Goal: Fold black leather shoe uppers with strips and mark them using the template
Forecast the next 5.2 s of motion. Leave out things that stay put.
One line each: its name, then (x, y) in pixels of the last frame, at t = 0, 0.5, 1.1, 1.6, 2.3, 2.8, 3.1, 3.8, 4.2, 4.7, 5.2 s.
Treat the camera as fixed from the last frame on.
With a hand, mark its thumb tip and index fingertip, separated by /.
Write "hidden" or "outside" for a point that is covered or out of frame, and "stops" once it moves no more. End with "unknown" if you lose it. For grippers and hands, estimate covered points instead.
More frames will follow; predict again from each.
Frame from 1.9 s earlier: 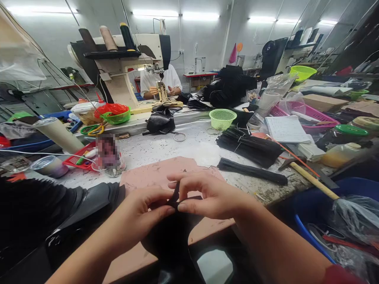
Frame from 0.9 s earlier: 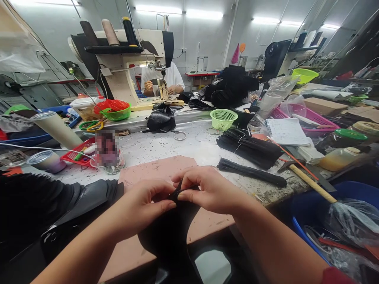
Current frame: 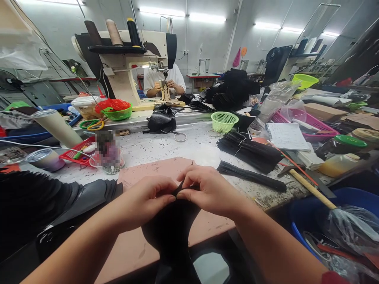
black leather shoe upper: (171, 227) (160, 229) (165, 231) (169, 227) (164, 228) (161, 233) (163, 227) (170, 229) (164, 231) (170, 222) (173, 221)
thin black strip: (178, 189) (175, 185) (176, 194) (185, 178) (178, 180) (175, 182) (176, 186) (178, 175) (172, 179) (176, 175) (177, 174)
left hand: (177, 196)/(175, 205) (173, 195)/(174, 200) (174, 201)/(180, 203) (174, 196)/(178, 200) (170, 192)/(173, 196) (170, 195)/(175, 197) (173, 191)/(176, 193) (168, 191)/(174, 192) (164, 193)/(174, 192) (170, 192)/(178, 190) (173, 189)/(176, 192)
right hand: (180, 192)/(185, 197) (180, 197)/(179, 204) (180, 196)/(188, 199) (181, 190)/(187, 193) (184, 195)/(189, 197) (181, 202)/(185, 199) (180, 190)/(186, 191) (182, 189)/(178, 195) (178, 196)/(178, 202) (178, 188)/(178, 189) (181, 187)/(181, 188)

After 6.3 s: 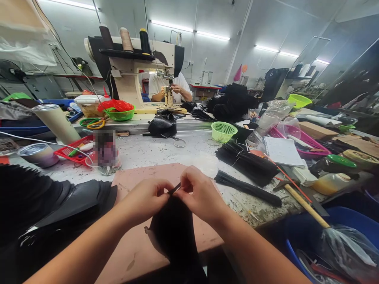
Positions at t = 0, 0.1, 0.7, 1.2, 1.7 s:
black leather shoe upper: (174, 230) (175, 230) (175, 236) (176, 241) (179, 244)
thin black strip: (175, 189) (175, 190) (181, 195) (182, 200) (180, 203)
left hand: (168, 196)/(174, 199) (168, 197)/(174, 200) (172, 200)/(173, 208) (172, 206)/(173, 213) (173, 206)/(176, 214)
right hand: (180, 192)/(185, 190) (180, 192)/(184, 189) (182, 198)/(174, 187) (177, 199)/(177, 204) (179, 205)/(174, 205)

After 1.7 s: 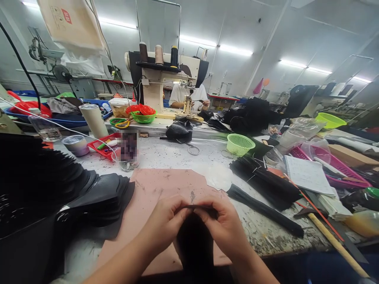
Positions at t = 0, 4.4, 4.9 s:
black leather shoe upper: (195, 246) (184, 134) (184, 134)
black leather shoe upper with white tape: hidden (85, 200) (179, 203)
left hand: (190, 209)/(192, 217) (63, 204)/(71, 209) (161, 216)/(163, 210)
right hand: (197, 208)/(192, 208) (228, 221)/(222, 220) (227, 188)/(222, 187)

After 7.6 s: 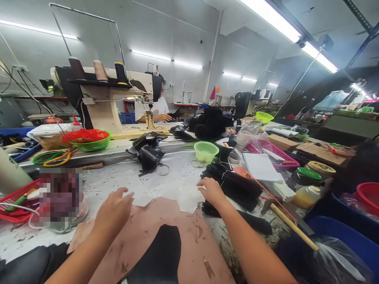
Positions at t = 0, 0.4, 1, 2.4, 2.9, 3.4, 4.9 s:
black leather shoe upper with white tape: (155, 264) (155, 264) (155, 264) (155, 264) (155, 264) (155, 264) (163, 277)
white shield-shaped patch: hidden hidden hidden (162, 223) (111, 211) (124, 191) (124, 191)
white shield-shaped patch: hidden hidden (174, 197) (199, 178) (165, 191) stops
left hand: (129, 200)/(133, 199) (179, 217)/(177, 215) (181, 225)/(179, 219) (151, 224)/(143, 233) (108, 207)/(99, 218) (119, 189)/(115, 186) (163, 279)/(167, 270)
right hand: (198, 189)/(194, 188) (185, 194)/(184, 191) (174, 193)/(175, 190) (202, 186)/(202, 188) (167, 185)/(169, 182) (200, 187)/(198, 189) (191, 244)/(194, 238)

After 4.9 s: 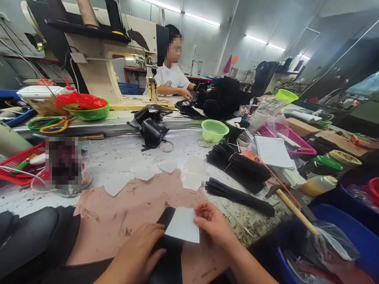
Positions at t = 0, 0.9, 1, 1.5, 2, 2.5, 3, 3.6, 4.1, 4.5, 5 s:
black leather shoe upper with white tape: (163, 256) (157, 256) (159, 256) (159, 260) (157, 266) (155, 273) (137, 272) (150, 230) (165, 230) stops
white shield-shaped patch: (184, 225) (175, 228) (175, 228) (176, 228) (172, 229) (169, 226) (174, 229) (180, 200) (180, 205) stops
white shield-shaped patch: hidden hidden hidden hidden hidden hidden hidden hidden (190, 174) (193, 167) (227, 178)
left hand: (162, 246)/(166, 239) (161, 223)/(153, 225) (161, 223)/(153, 226) (160, 224)/(153, 228) (159, 224)/(153, 227) (152, 232)/(161, 233) outside/(131, 276) (151, 247)/(154, 231) (180, 195)/(180, 196) (188, 182)/(187, 176) (183, 186)/(180, 180)
right hand: (192, 221)/(194, 214) (185, 222)/(181, 222) (185, 222)/(180, 222) (195, 212)/(191, 212) (179, 227)/(170, 223) (171, 234)/(165, 224) (176, 175)/(170, 170) (199, 171)/(199, 166) (186, 163)/(185, 157) (202, 158)/(199, 161) (235, 165)/(231, 164)

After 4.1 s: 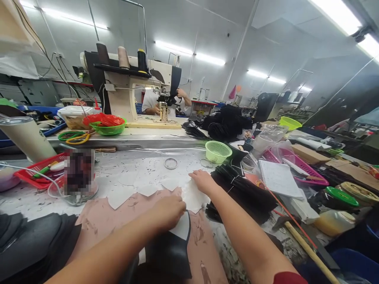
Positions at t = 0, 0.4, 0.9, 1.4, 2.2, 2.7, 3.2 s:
black leather shoe upper with white tape: (161, 254) (161, 254) (161, 254) (163, 260) (166, 271) (167, 276) (165, 274)
white shield-shaped patch: (181, 226) (181, 226) (181, 226) (176, 231) (164, 244) stops
white shield-shaped patch: (192, 193) (197, 186) (229, 201) (195, 243) outside outside outside
left hand: (181, 214)/(181, 215) (190, 201)/(190, 195) (184, 204)/(183, 198) unknown
right hand: (190, 181)/(189, 175) (206, 177)/(203, 180) (237, 188)/(234, 187) (204, 232)/(205, 223) outside outside outside

